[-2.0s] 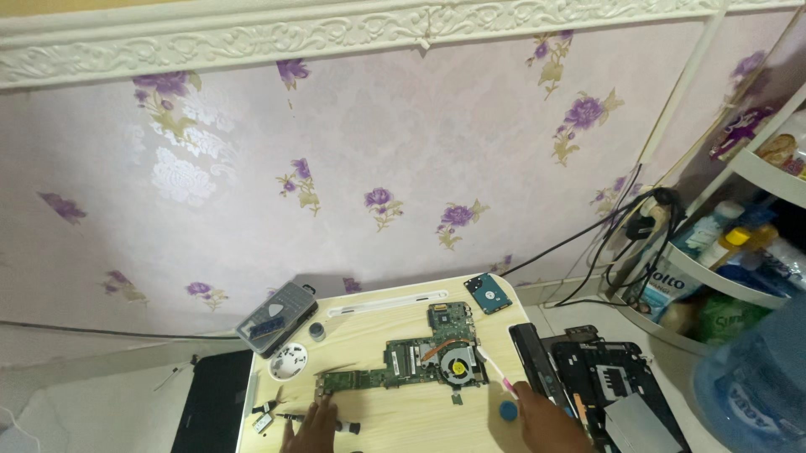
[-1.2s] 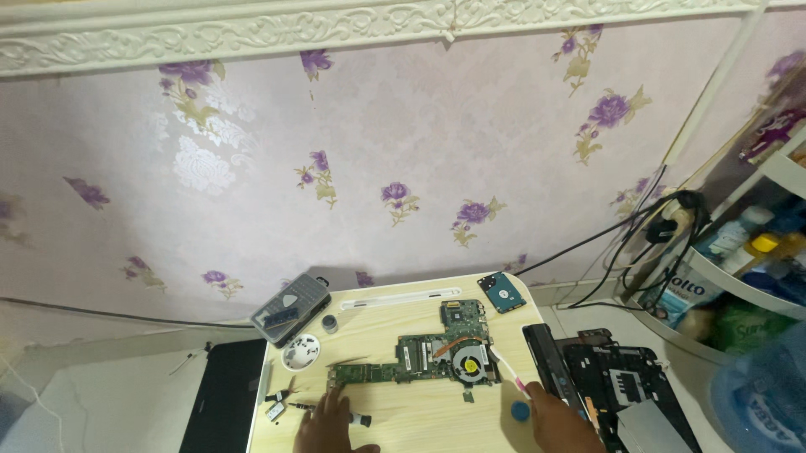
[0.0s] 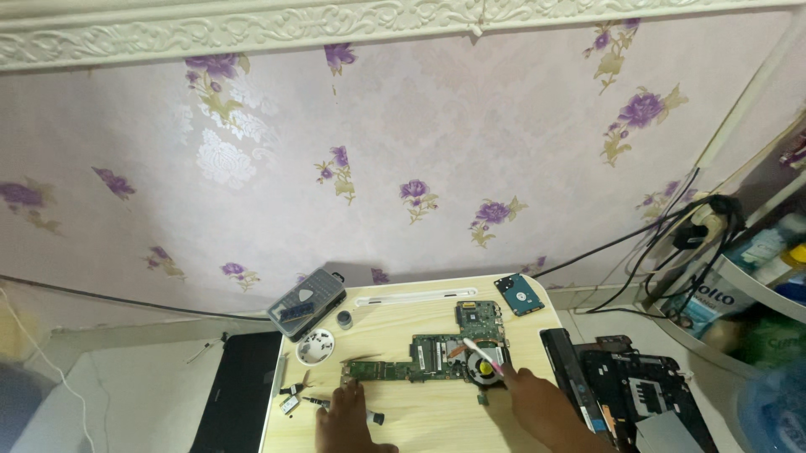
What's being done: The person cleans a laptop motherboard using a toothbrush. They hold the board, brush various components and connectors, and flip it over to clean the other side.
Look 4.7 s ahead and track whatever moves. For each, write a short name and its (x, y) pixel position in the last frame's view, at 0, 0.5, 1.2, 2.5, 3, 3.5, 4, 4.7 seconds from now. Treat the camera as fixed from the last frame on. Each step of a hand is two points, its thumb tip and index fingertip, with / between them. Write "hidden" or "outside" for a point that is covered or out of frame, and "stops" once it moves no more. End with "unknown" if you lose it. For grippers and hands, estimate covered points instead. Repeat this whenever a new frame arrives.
white and pink toothbrush: (491, 364) (474, 371) (457, 375) (457, 414) stops
green laptop motherboard with fan: (448, 356) (448, 356) (448, 356) (448, 356) (448, 356) (448, 356) (448, 352) (474, 321)
blue RAM module: (297, 312) (297, 312) (297, 312) (303, 309) (381, 327) (487, 351) (508, 376) (520, 353)
left hand: (397, 451)/(357, 384) outside/(358, 385) outside/(359, 383) (284, 321)/(296, 305) (302, 311)/(309, 323) (470, 362)/(468, 363) (439, 376)/(428, 326) (466, 343)/(461, 304)
right hand: (518, 393)/(500, 370) (498, 395)/(480, 377) (489, 402)/(462, 376) (489, 427)/(478, 397) (484, 410)/(485, 400) (489, 354)/(479, 368) (513, 370)/(510, 378) (530, 348)/(542, 352)

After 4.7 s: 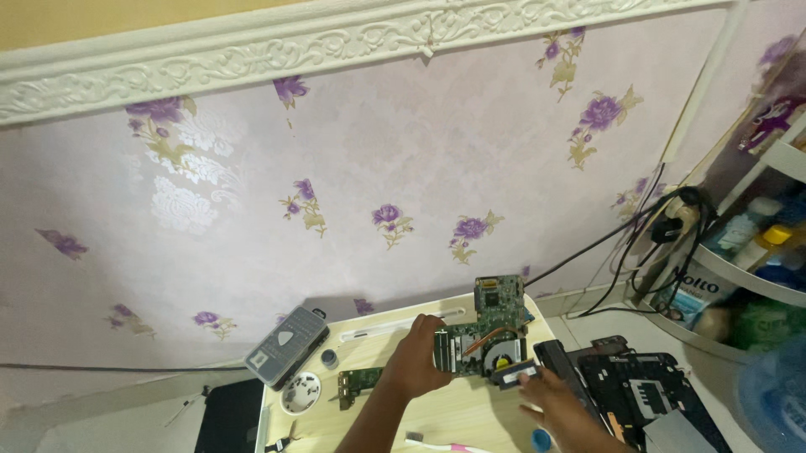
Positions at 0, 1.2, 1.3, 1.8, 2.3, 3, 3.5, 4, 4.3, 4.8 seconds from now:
green laptop motherboard with fan: (461, 349) (439, 392) (418, 394) (402, 403) (413, 410) (408, 413) (400, 413) (397, 404) (393, 397) (391, 399)
blue RAM module: (514, 374) (507, 362) (503, 380) (474, 444) (462, 438) (468, 439) (461, 434) (456, 422) (452, 413) (453, 413)
left hand: (455, 373)/(446, 331) (433, 413)/(424, 414) (431, 441)/(408, 401) (401, 402)/(388, 413) (428, 438)/(410, 423) (407, 422)/(387, 444) (402, 416)/(394, 426) (397, 410)/(384, 423) (395, 405)/(396, 410) (392, 408)/(398, 412)
right hand: (523, 369)/(537, 369) (520, 362)/(508, 358) (513, 378)/(504, 374) outside/(478, 441) outside/(454, 443) outside/(472, 443) outside/(463, 439) (466, 447)/(458, 423) (463, 440)/(458, 422) (465, 436)/(461, 421)

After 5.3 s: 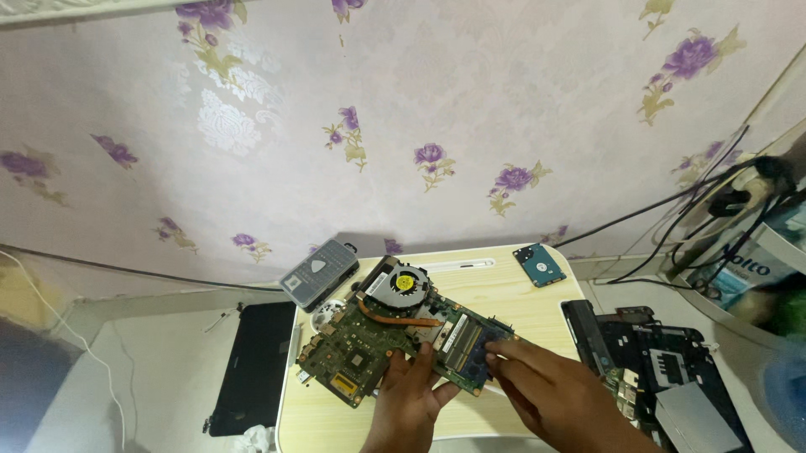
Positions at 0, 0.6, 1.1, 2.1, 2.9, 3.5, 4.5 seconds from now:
green laptop motherboard with fan: (426, 330) (428, 330) (427, 335) (450, 317) stops
blue RAM module: (480, 352) (481, 353) (482, 357) (480, 358) (471, 369) stops
left hand: (427, 350)/(434, 348) (424, 345)/(431, 347) (426, 349)/(428, 346) (466, 362)/(455, 317) (464, 385)/(415, 321) (463, 376)/(423, 330) (464, 378)/(449, 338)
right hand: (496, 374)/(492, 363) (499, 375)/(491, 357) (494, 379)/(487, 362) (483, 368)/(483, 318) (480, 377)/(482, 327) (477, 370)/(476, 324) (481, 367)/(478, 322)

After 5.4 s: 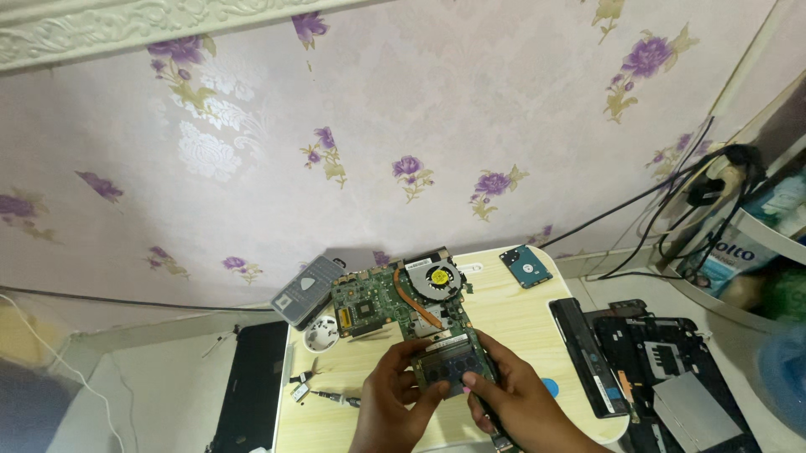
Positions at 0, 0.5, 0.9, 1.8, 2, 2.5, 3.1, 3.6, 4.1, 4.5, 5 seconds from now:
green laptop motherboard with fan: (431, 327) (431, 326) (430, 329) (433, 327) (432, 331) (428, 331) (433, 330) (427, 325) (438, 328) (455, 332) (484, 334)
blue RAM module: (451, 369) (451, 370) (450, 372) (454, 371) (454, 374) (453, 373) (457, 371) (455, 368) (461, 375) (458, 375) (461, 344)
left hand: (445, 383)/(431, 346) (441, 384)/(432, 345) (441, 382)/(433, 347) (440, 387)/(435, 345) (440, 387)/(435, 345) (446, 392)/(433, 350) (444, 386)/(433, 349) (438, 380)/(395, 343) (440, 382)/(416, 339) (431, 368)/(428, 332) (343, 346)/(410, 347)
right hand: (464, 376)/(465, 329) (464, 376)/(463, 330) (464, 375)/(466, 331) (469, 375)/(467, 327) (471, 376)/(463, 332) (471, 375)/(464, 330) (471, 374)/(466, 330) (466, 373)/(460, 330) (483, 345)/(472, 338) (487, 343)/(486, 349) (504, 348)/(508, 355)

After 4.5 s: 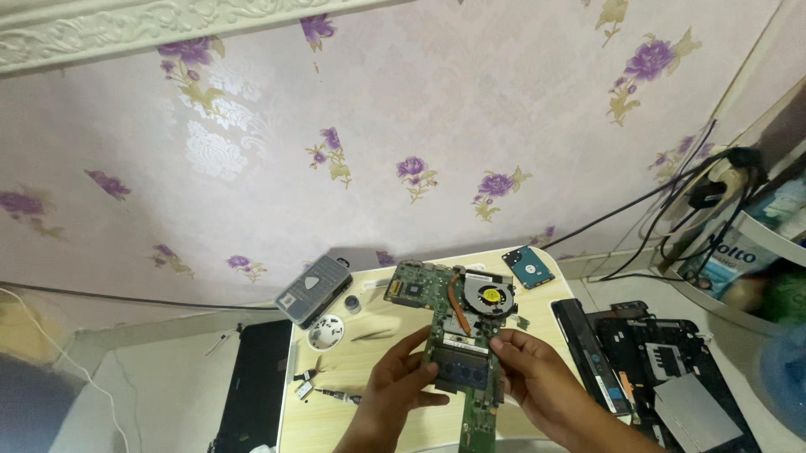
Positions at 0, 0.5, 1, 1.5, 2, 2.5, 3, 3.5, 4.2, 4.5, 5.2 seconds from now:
green laptop motherboard with fan: (458, 330) (487, 332) (469, 321) (463, 325) stops
blue RAM module: (461, 372) (463, 342) (443, 320) (438, 331) stops
black and silver screwdriver: (344, 396) (344, 396) (344, 396) (344, 396) (344, 396) (344, 396) (344, 396) (344, 396) (344, 396) (369, 426) (370, 392)
left hand: (434, 364)/(431, 330) (348, 342)/(414, 344) (312, 346)/(342, 358) (314, 345)/(337, 361) (317, 348)/(338, 361) (372, 378)/(373, 367) (406, 440)/(358, 387) (394, 444)/(347, 402) (396, 444)/(346, 402) (384, 387)/(339, 406) (369, 391)/(340, 403)
right hand: (490, 341)/(489, 347) (507, 346)/(510, 353) (470, 339)/(473, 339) (475, 343)/(478, 339) (478, 334)/(478, 334) (572, 369)/(562, 358) (543, 435)/(506, 402) outside/(514, 421) outside/(516, 414) outside/(512, 420) (538, 450)/(514, 418)

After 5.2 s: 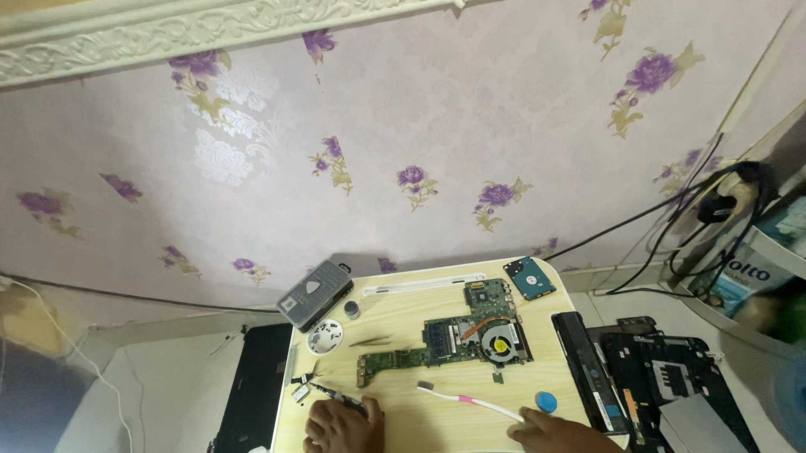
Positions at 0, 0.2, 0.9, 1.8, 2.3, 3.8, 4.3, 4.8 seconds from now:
left hand: (363, 399)/(335, 410) (362, 403)/(334, 411) (358, 406)/(342, 409) (358, 403)/(356, 408) (360, 406)/(344, 405) (355, 413)/(334, 401) stops
right hand: outside/(508, 433) outside/(506, 428) outside/(495, 425) outside/(496, 436) outside/(499, 432) (519, 367)/(498, 314) (515, 370)/(497, 324) (511, 379)/(496, 333)

